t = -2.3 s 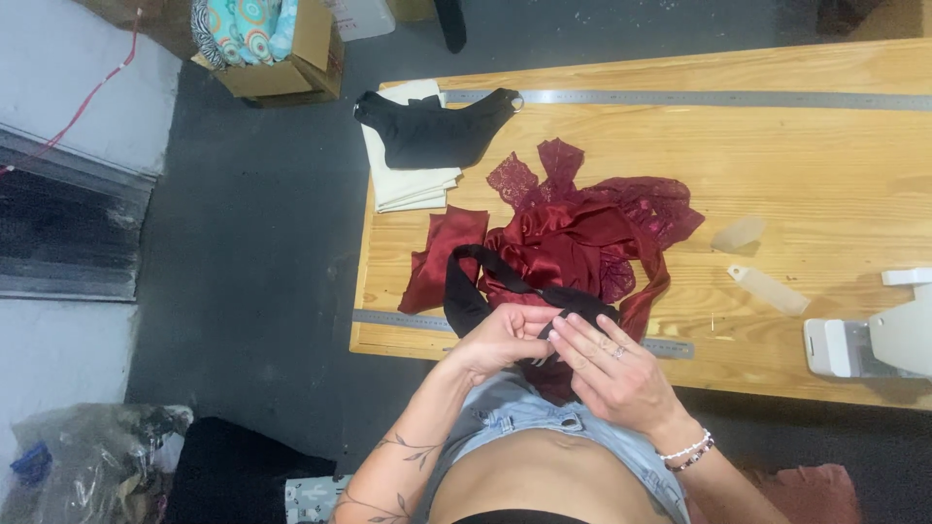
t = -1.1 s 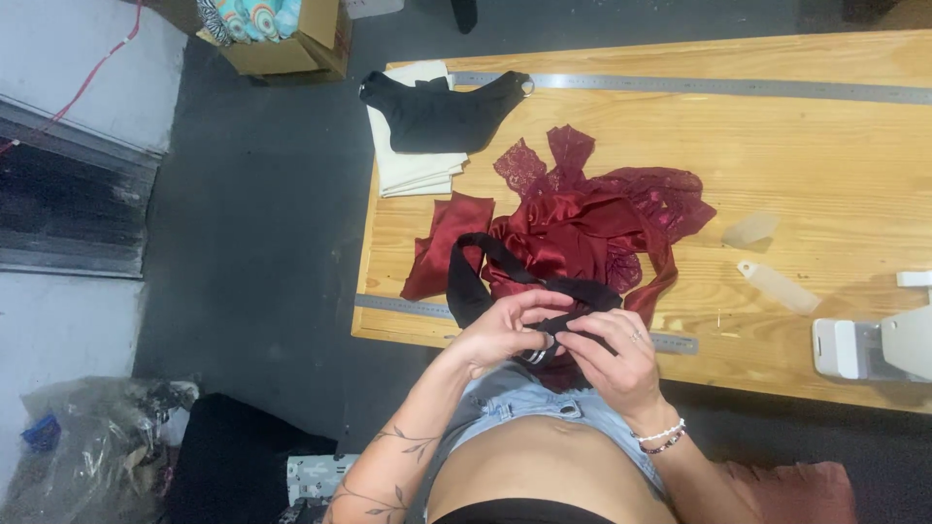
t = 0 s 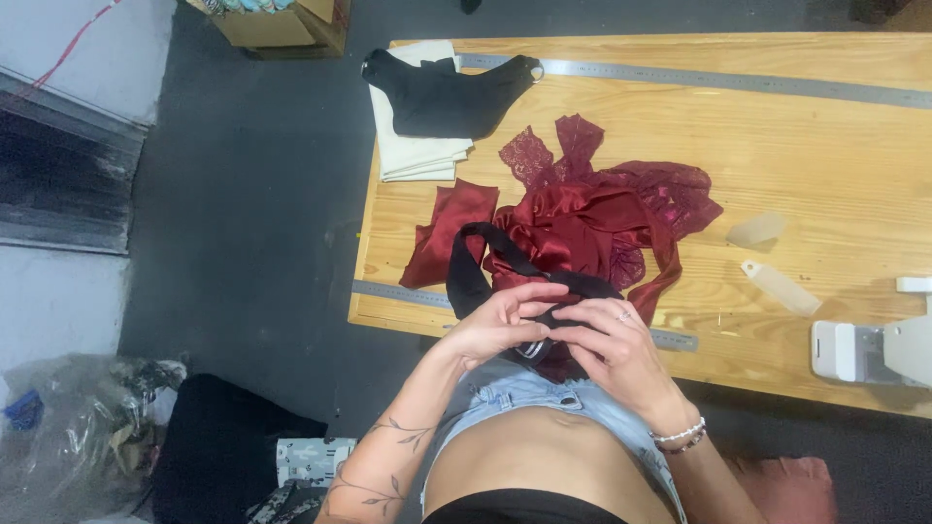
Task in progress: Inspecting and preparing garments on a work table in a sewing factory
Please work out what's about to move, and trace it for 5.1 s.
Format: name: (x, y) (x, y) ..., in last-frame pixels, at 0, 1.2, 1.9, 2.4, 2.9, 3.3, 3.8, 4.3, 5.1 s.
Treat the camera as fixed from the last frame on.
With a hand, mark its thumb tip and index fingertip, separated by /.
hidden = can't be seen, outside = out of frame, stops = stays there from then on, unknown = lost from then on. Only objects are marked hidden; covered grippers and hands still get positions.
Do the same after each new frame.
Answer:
black underwear with white-striped elastic: (507, 279) (508, 290) (511, 293) (519, 298) (517, 299) (520, 297) (529, 298) (526, 295) (520, 292)
small sewing pin: hidden hidden hidden hidden hidden hidden (727, 310) (664, 292) (574, 305)
left hand: (547, 333)/(567, 284) (552, 366)/(562, 337) (556, 376)/(557, 320) (564, 367)/(546, 345) (565, 329)/(563, 323) (562, 327)/(561, 318) (550, 321)/(551, 315) (556, 315)/(555, 308) (560, 310)/(557, 305)
right hand: (567, 336)/(554, 338) (565, 352)/(563, 342) (559, 363)/(554, 346) (584, 329)/(589, 316) (568, 327)/(576, 316) (570, 332)/(574, 321) (729, 301)/(740, 305) (673, 295)/(667, 287) (580, 313)/(589, 314)

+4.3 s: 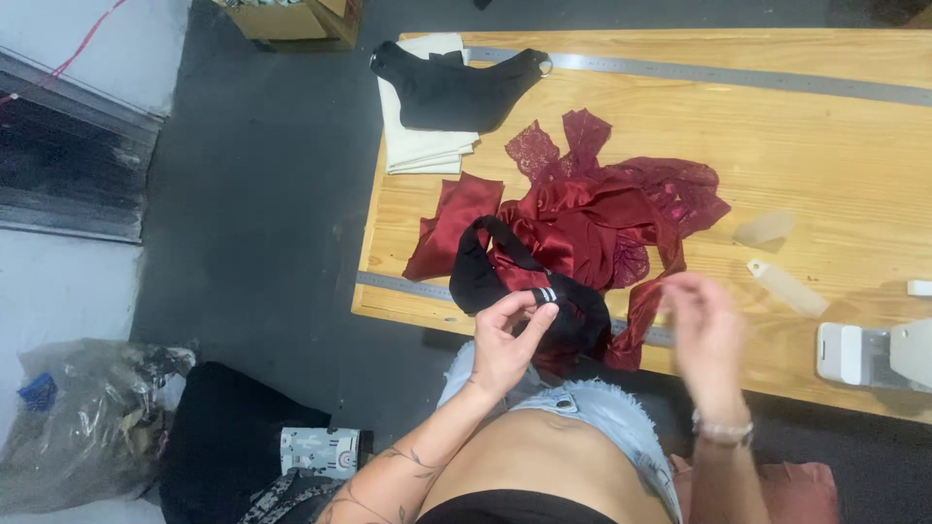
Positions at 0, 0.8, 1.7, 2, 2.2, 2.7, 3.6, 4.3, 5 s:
black underwear with white-striped elastic: (524, 288) (517, 284) (514, 278) (513, 277) (512, 276) (512, 276) (512, 282) (532, 298) (563, 324)
small sewing pin: (664, 288) (571, 298) (565, 288) (565, 289) (569, 282) (576, 282) (575, 290) hidden hidden
left hand: (553, 308)/(552, 301) (557, 304)/(555, 299) (558, 296)/(557, 289) (559, 293)/(559, 286) (563, 293)/(563, 285) (564, 294)/(558, 286) (561, 308)/(563, 302) (476, 258)/(493, 239) (476, 368)/(463, 383)
right hand: (673, 291)/(667, 283) (576, 306)/(586, 307) (566, 292)/(574, 301) (572, 292)/(576, 291) (572, 286)/(586, 289) (587, 278)/(593, 279) (583, 290)/(584, 285) (574, 347)/(586, 326) (649, 312)/(656, 349)

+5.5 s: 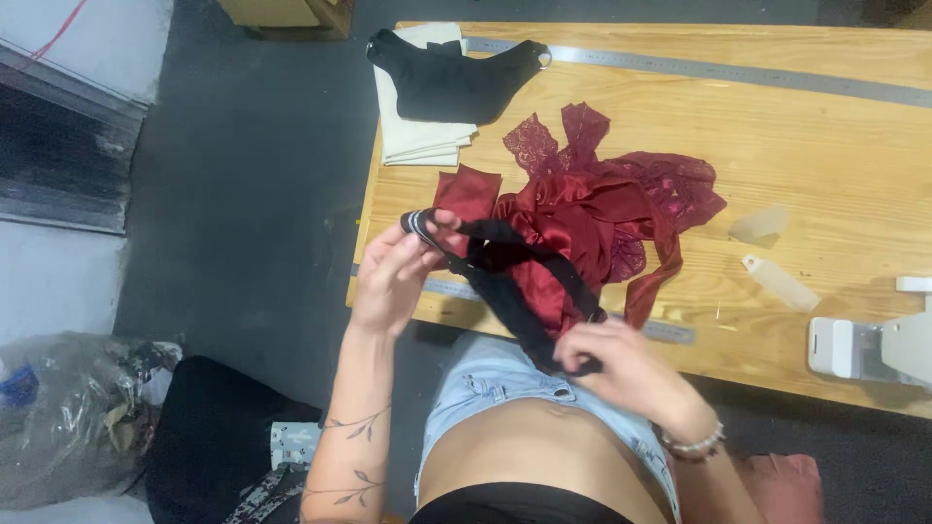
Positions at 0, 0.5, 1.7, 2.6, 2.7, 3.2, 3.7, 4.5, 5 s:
black underwear with white-striped elastic: (517, 291) (477, 288) (486, 284) (479, 263) (484, 266) (475, 265) (483, 257) (470, 263) (457, 271)
left hand: (421, 242)/(440, 224) (429, 254)/(442, 246) (451, 259)/(456, 212) (468, 280)/(468, 258) (461, 276)/(462, 255) (452, 260)/(457, 242) (452, 251)/(459, 220) (410, 205)/(430, 180) (371, 201)/(396, 164)
right hand: (566, 372)/(577, 366) (505, 254)/(504, 225) (540, 277)/(537, 244) (509, 268)/(506, 265) (590, 256)/(587, 257) (676, 306)/(681, 308) (463, 297)/(468, 279) (475, 327)/(475, 319) (489, 351)/(493, 349)

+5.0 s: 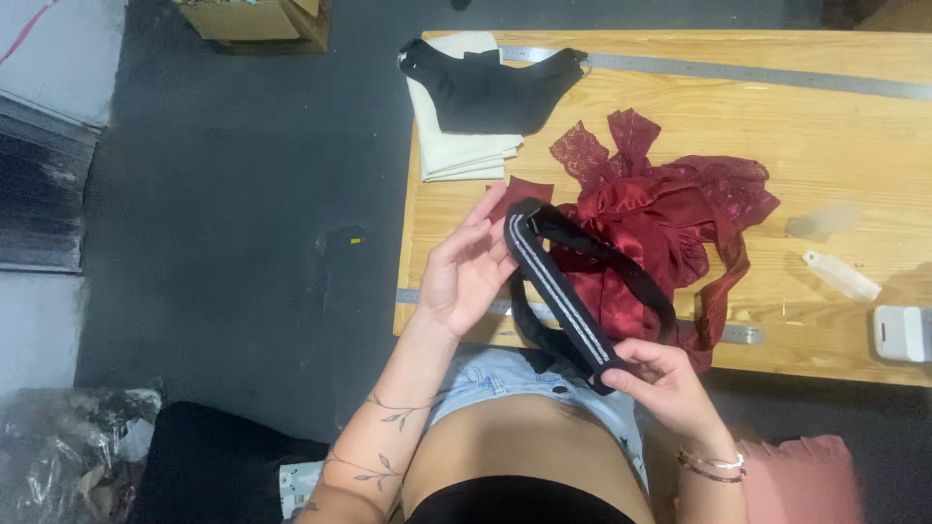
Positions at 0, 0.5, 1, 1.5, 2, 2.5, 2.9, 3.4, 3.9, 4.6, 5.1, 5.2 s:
black underwear with white-striped elastic: (575, 295) (566, 284) (565, 299) (564, 300) (568, 307) (569, 315) (567, 317) (571, 312) (570, 307) (579, 334) (563, 322) (562, 322)
left hand: (490, 227)/(502, 185) (496, 233)/(477, 167) (563, 285)/(559, 245) (564, 300)/(565, 261) (519, 366)/(579, 342) (547, 378)/(584, 365) (563, 394)/(585, 366) (562, 376)/(583, 343) (568, 376)/(587, 338) (561, 348)/(586, 322) (538, 285)/(538, 281) (547, 300)/(539, 298)
right hand: (605, 377)/(607, 374) (623, 365)/(620, 357) (591, 298)/(587, 269) (566, 322)/(558, 288) (563, 376)/(548, 307) (580, 397)/(566, 317) (575, 398)/(567, 319) (567, 377)/(572, 300) (569, 359)/(564, 298) (568, 352)/(555, 340) (573, 335)/(563, 333) (569, 331)/(564, 333)

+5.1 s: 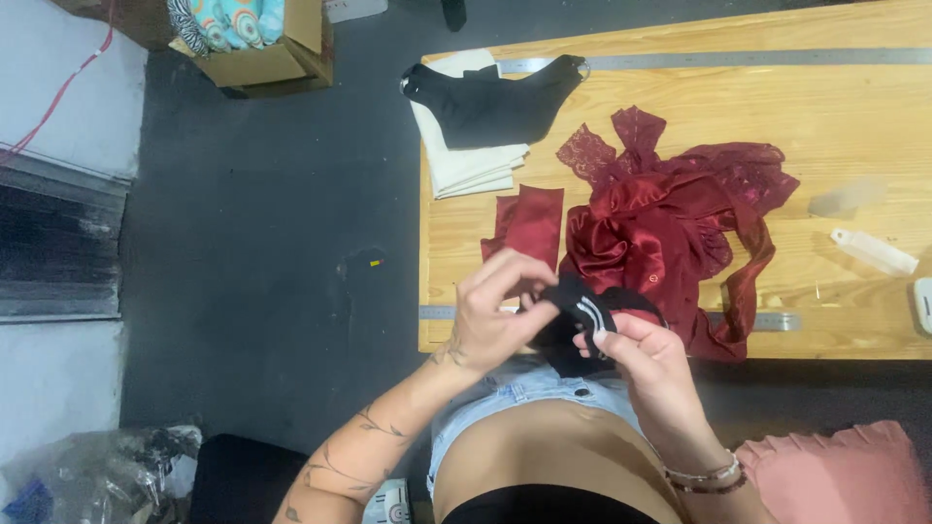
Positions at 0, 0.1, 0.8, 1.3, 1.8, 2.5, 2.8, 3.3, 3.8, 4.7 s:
black underwear with white-striped elastic: (585, 323) (584, 323) (579, 312) (591, 301) (583, 301) (593, 314) (594, 321) (593, 308) (609, 305) (617, 305)
left hand: (556, 288)/(555, 284) (566, 302)/(558, 301) (547, 300)/(528, 298) (593, 285)/(566, 290) (579, 302)/(572, 282) (594, 316)/(597, 290) (590, 326)/(592, 305) (584, 289)/(584, 270) (615, 303)/(607, 285) (634, 339)/(627, 298)
right hand: (597, 335)/(586, 334) (593, 332)/(587, 334) (616, 340)/(615, 342) (598, 304)/(600, 296) (591, 312)/(593, 294) (599, 320)/(611, 318) (598, 326)/(623, 329) (618, 280)/(618, 259) (614, 299)/(627, 279) (633, 309)/(635, 304)

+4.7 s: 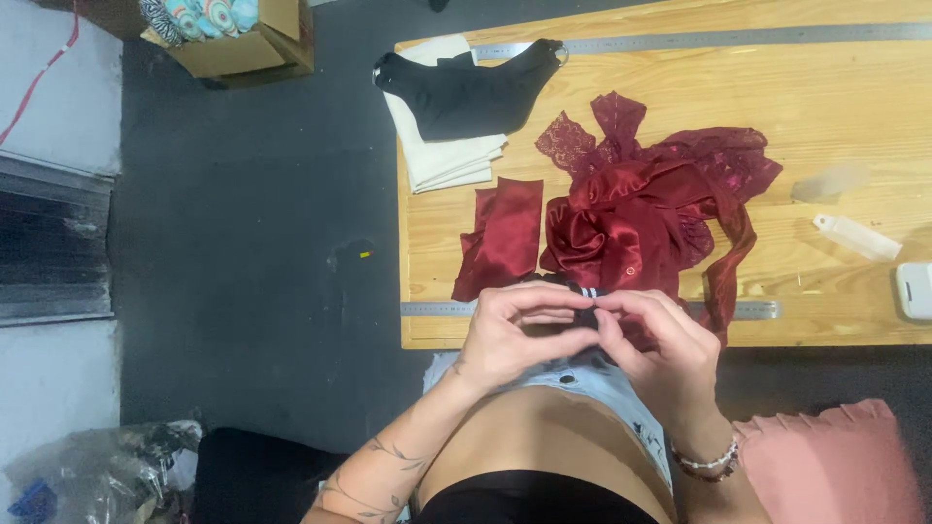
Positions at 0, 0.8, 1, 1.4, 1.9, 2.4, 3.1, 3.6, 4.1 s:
black underwear with white-striped elastic: (580, 309) (574, 310) (574, 311) (570, 303) (589, 310) (643, 305) (649, 301) stops
left hand: (595, 344)/(589, 301) (579, 305)/(582, 303) (577, 303)/(580, 299) (566, 289)/(546, 274) (592, 284)/(536, 285) (650, 301)/(601, 294) (663, 308)/(618, 318) stops
right hand: (596, 312)/(597, 307) (586, 315)/(590, 306) (587, 312)/(593, 299) (549, 328)/(583, 271) (602, 310)/(619, 283) (660, 307)/(661, 298) (779, 287)/(785, 290) (789, 283)/(798, 284) (761, 272)/(759, 276)

